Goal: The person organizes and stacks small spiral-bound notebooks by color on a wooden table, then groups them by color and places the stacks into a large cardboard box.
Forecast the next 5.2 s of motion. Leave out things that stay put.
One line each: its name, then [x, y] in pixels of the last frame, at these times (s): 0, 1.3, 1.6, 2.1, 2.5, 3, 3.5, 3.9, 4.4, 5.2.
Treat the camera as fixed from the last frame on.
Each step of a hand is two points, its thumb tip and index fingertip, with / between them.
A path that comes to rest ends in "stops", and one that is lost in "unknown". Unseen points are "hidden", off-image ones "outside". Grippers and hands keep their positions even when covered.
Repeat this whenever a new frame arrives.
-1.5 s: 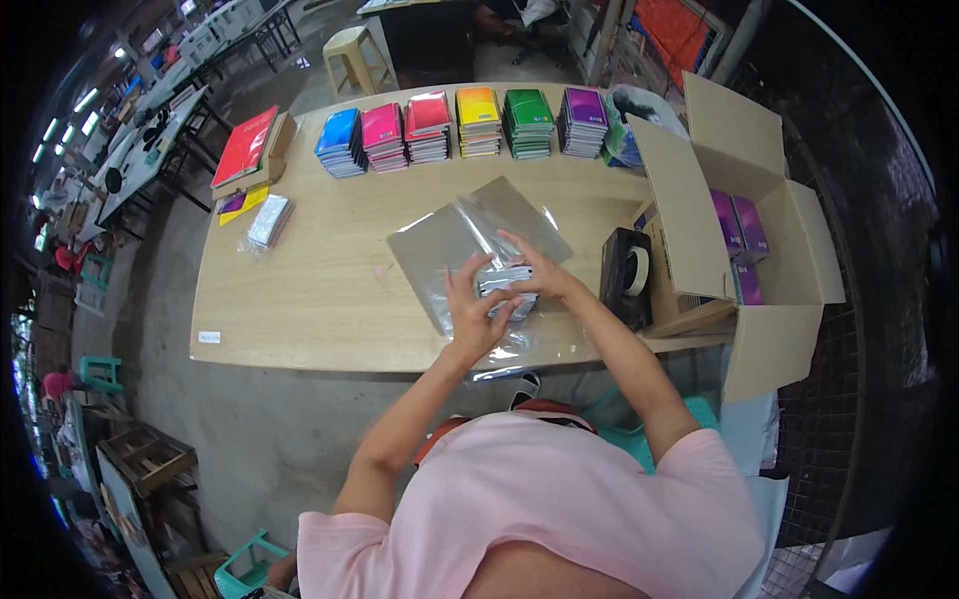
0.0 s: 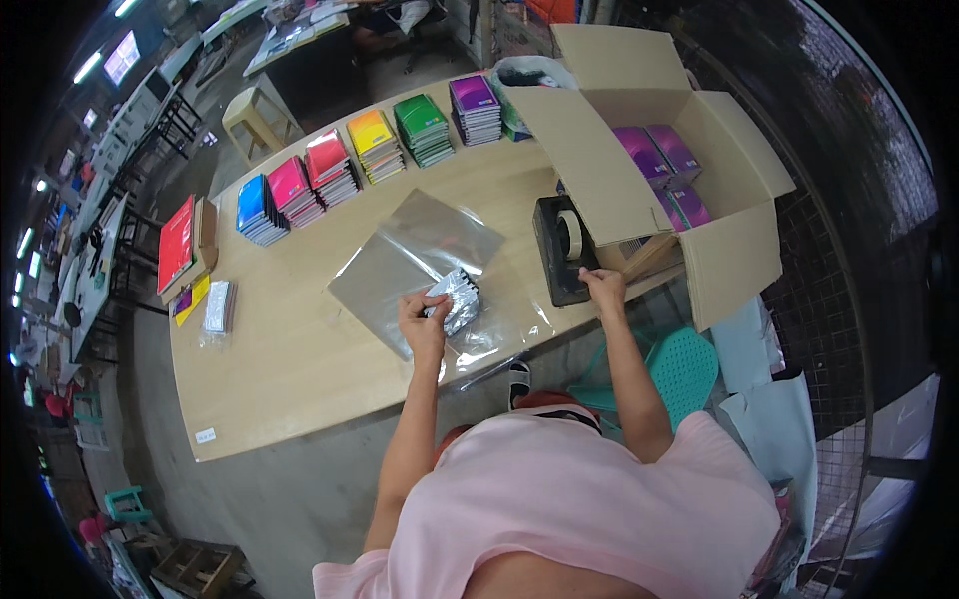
plastic-wrapped notebook bundle with purple cover: [454, 299] [451, 292] [460, 293] [461, 306] [462, 300] [467, 294] [472, 306] [473, 310] [457, 304] [457, 307]
left hand: [449, 304]/[443, 298] [466, 307]/[437, 247] [469, 328]/[426, 290] [422, 317]/[432, 277] [480, 328]/[444, 280] [481, 311]/[449, 298] [487, 350]/[479, 306] [478, 361]/[481, 308] [449, 362]/[476, 310] [467, 335]/[448, 309]
right hand: [581, 267]/[585, 276] [459, 341]/[464, 344] [469, 314]/[474, 264] [497, 275]/[487, 259] [500, 270]/[465, 273] [498, 308]/[480, 278] [509, 275]/[496, 269] [499, 271]/[494, 265] [467, 293]/[450, 290] [459, 300]/[444, 256]

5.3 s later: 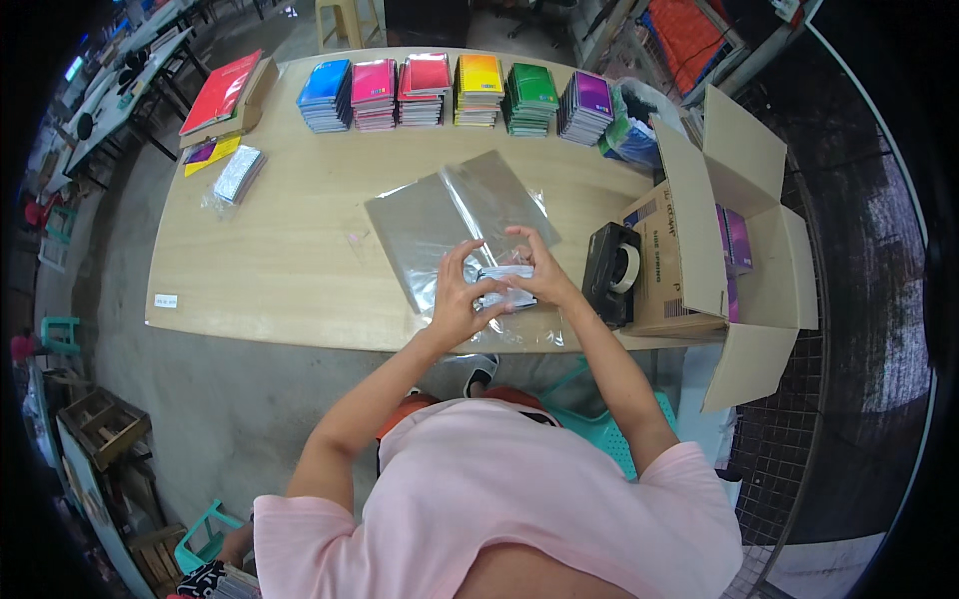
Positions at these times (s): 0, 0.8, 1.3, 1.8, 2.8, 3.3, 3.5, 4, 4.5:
plastic-wrapped notebook bundle with purple cover: [503, 286] [506, 289] [514, 290] [516, 291] [508, 288] [499, 323] [527, 352] [811, 288] [714, 303]
left hand: [509, 311]/[500, 286] [502, 290]/[505, 271] [505, 291]/[509, 278] [506, 293]/[509, 288] [507, 312]/[511, 236] [473, 308]/[471, 277] [468, 324]/[475, 293] [464, 332]/[483, 292] [479, 355]/[488, 294]
right hand: [506, 275]/[513, 229] [515, 297]/[512, 289] [623, 305]/[628, 306] [595, 328]/[588, 333] [513, 304]/[522, 330] [523, 324]/[529, 308] [564, 360]/[547, 321] [816, 297]/[816, 286] [714, 301]/[716, 288]

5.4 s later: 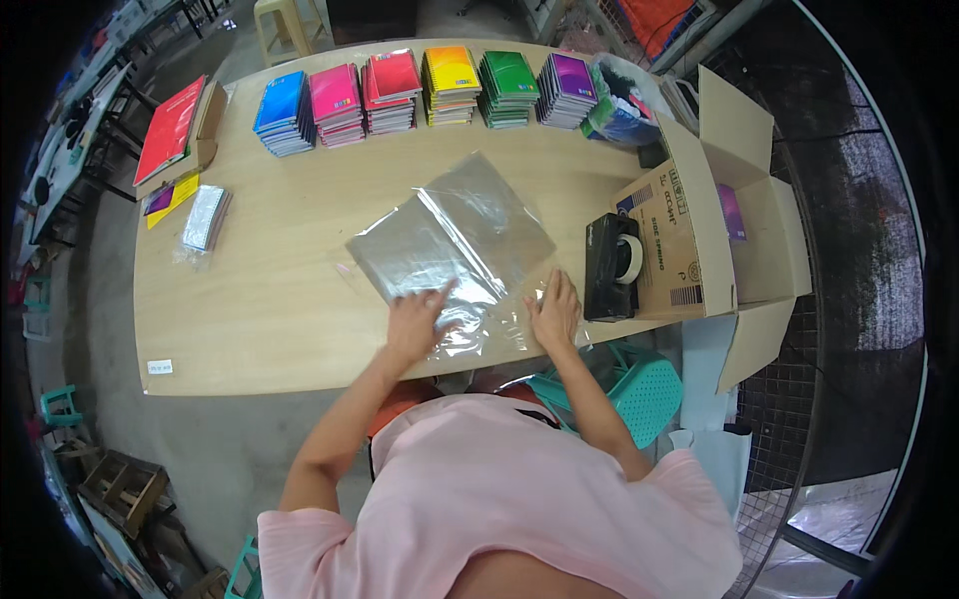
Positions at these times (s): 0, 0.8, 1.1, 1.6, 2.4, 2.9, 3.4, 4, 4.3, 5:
pile of clear plastic sheets: [450, 243] [456, 282] [481, 293] [480, 286] stops
single clear plastic sheet: [494, 292] [597, 292] [520, 307] [487, 300] [478, 290] stops
stack of mixed-color spiral notebooks: hidden hidden hidden [274, 99] [274, 99] [284, 91] [266, 98] [302, 160] [333, 176] [343, 180]
left hand: [453, 327]/[451, 281] [403, 295]/[394, 293] [440, 333]/[415, 308] [467, 352]/[477, 307] [453, 316]/[450, 281] [287, 113]/[279, 102] [265, 98]/[254, 99] [293, 161]/[299, 154] [310, 173]/[332, 163] [338, 185]/[343, 178]
right hand: [532, 299]/[563, 269] [629, 300]/[648, 262] [588, 285]/[601, 249] [520, 303]/[553, 278] [549, 370]/[516, 333] [457, 243]/[449, 220] [365, 131]/[370, 121] [343, 84]/[360, 71] [348, 132]/[322, 129] [360, 93]/[384, 66]

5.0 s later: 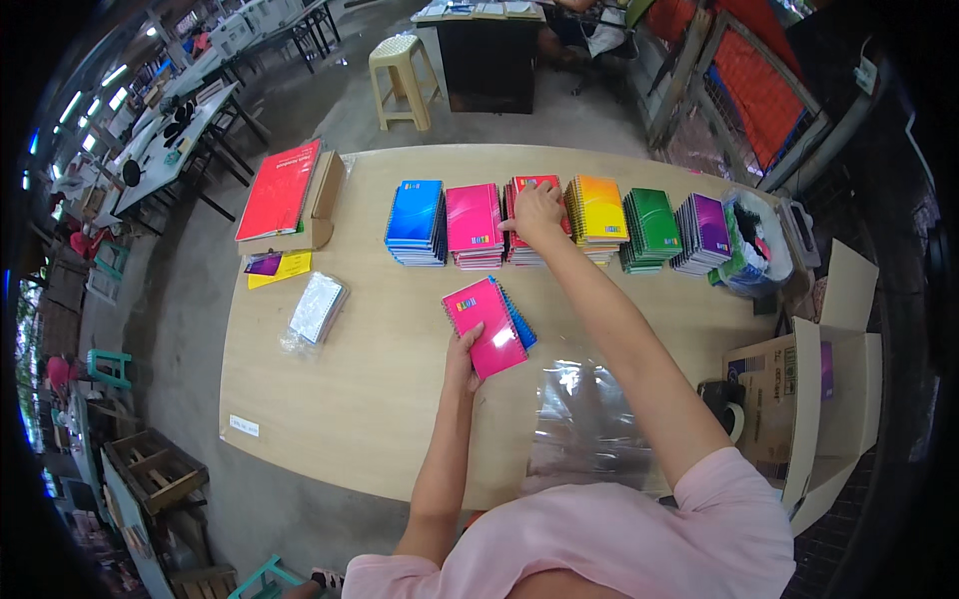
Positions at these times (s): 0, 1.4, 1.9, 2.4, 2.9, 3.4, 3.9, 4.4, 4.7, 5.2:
stack of mixed-color spiral notebooks: [487, 326] [539, 326] [550, 336] [571, 355] [566, 346] [589, 347] [589, 352] [599, 398] [604, 417] [599, 332]
left hand: [479, 325]/[482, 314] [528, 319]/[525, 304] [511, 319]/[543, 309] [541, 327]/[567, 325] [550, 340]/[560, 334] [565, 344]/[574, 334] [579, 352]/[579, 337] [580, 380]/[590, 369] [580, 418]/[588, 369] [600, 365]/[570, 303]
right hand: [506, 220]/[533, 192] [612, 216]/[624, 205] [595, 332]/[581, 303] [589, 342]/[564, 322] [669, 257]/[666, 234] [607, 377]/[598, 354] [715, 256]/[721, 237] [633, 347]/[624, 336] [622, 399]/[589, 381] [587, 357]/[611, 296]

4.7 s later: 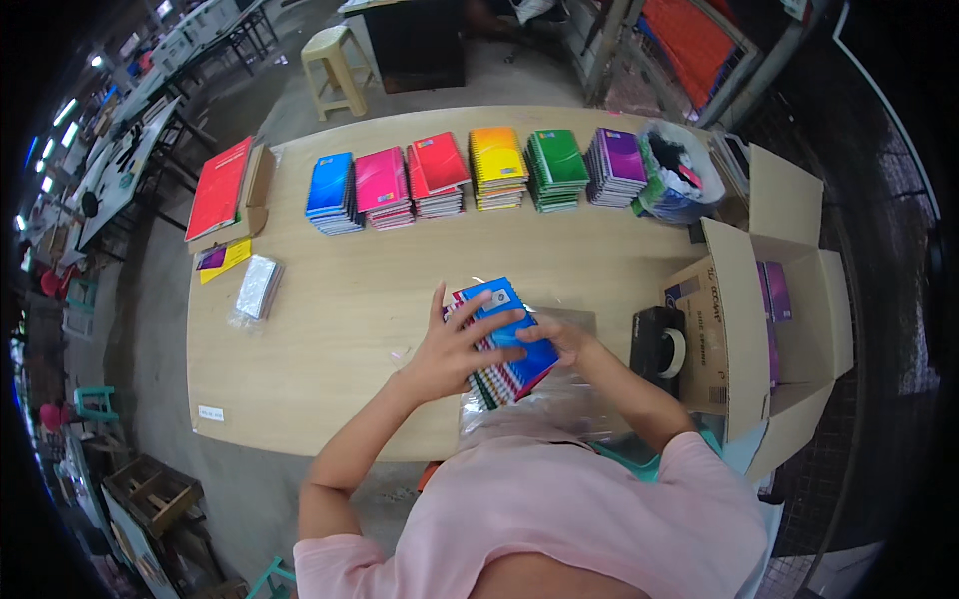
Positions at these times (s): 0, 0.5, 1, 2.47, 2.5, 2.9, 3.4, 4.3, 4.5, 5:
stack of mixed-color spiral notebooks: [502, 340] [499, 265] [500, 266] [506, 268] [504, 267] [427, 314] [303, 392] stops
stack of mixed-color spiral notebooks: [330, 184] [330, 184] [330, 184] [330, 184] [330, 184] [330, 184] [330, 184] [333, 184] [343, 181] [342, 241]
left hand: [488, 348]/[483, 295] [509, 297]/[477, 243] [512, 294]/[481, 248] [512, 288]/[489, 251] [512, 287]/[487, 250] [414, 295]/[396, 298] [297, 372]/[291, 375] [328, 180]/[309, 175] [339, 181]/[316, 177] [326, 234]/[337, 225]
right hand: [527, 324]/[500, 314] [498, 292]/[518, 232] [492, 292]/[517, 243] [494, 290]/[516, 254] [495, 286]/[516, 253] [446, 284]/[445, 283] [425, 367]/[421, 345] [472, 360]/[471, 340] [482, 352]/[483, 333] [395, 209]/[383, 185]

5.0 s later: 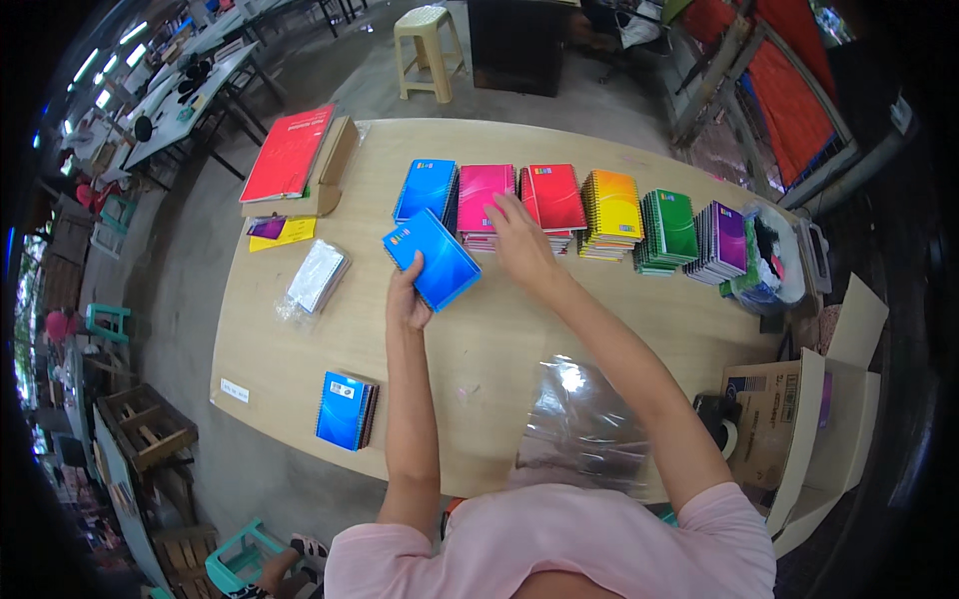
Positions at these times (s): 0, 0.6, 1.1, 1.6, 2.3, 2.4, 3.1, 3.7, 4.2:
stack of mixed-color spiral notebooks: [432, 259] [478, 294] [510, 293] [513, 295] [478, 322] [468, 330] [496, 328] [541, 332] [556, 329]
left hand: [416, 248]/[427, 237] [464, 287]/[477, 274] [505, 284]/[506, 270] [506, 282]/[509, 269] [474, 315]/[477, 303] [463, 323]/[466, 311] [492, 322]/[491, 308] [523, 327]/[537, 316] [548, 330]/[546, 306]
right hand: [499, 238]/[492, 209] [519, 300]/[505, 276] [574, 233]/[569, 210] [578, 220]/[577, 212] [547, 238]/[552, 207] [530, 235]/[531, 201] [614, 238]/[610, 210] [559, 374]/[557, 341] [688, 259]/[688, 237]

